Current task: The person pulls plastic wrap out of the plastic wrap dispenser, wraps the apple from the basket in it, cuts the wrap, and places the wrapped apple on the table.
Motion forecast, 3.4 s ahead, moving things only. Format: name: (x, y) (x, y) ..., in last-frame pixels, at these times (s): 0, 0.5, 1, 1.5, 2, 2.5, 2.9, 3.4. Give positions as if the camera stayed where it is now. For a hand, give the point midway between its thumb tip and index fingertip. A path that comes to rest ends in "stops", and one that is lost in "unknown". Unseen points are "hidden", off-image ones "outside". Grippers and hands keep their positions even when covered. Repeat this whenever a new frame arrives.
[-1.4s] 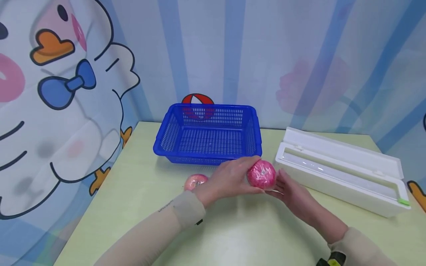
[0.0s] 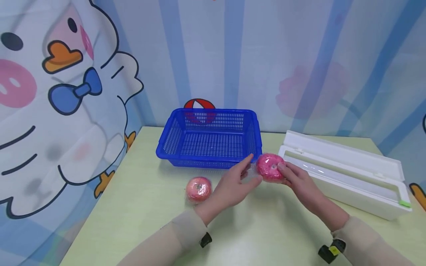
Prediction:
deep pink apple in plastic wrap: (270, 168) (267, 171) (266, 170) (266, 172) (264, 172) (262, 172) (262, 175) (253, 177)
left hand: (254, 163) (256, 163) (255, 163) (254, 164) (248, 159) (249, 159) (241, 166) (238, 167)
right hand: (271, 161) (269, 162) (267, 159) (259, 169) (258, 169) (257, 169) (255, 171) (246, 174)

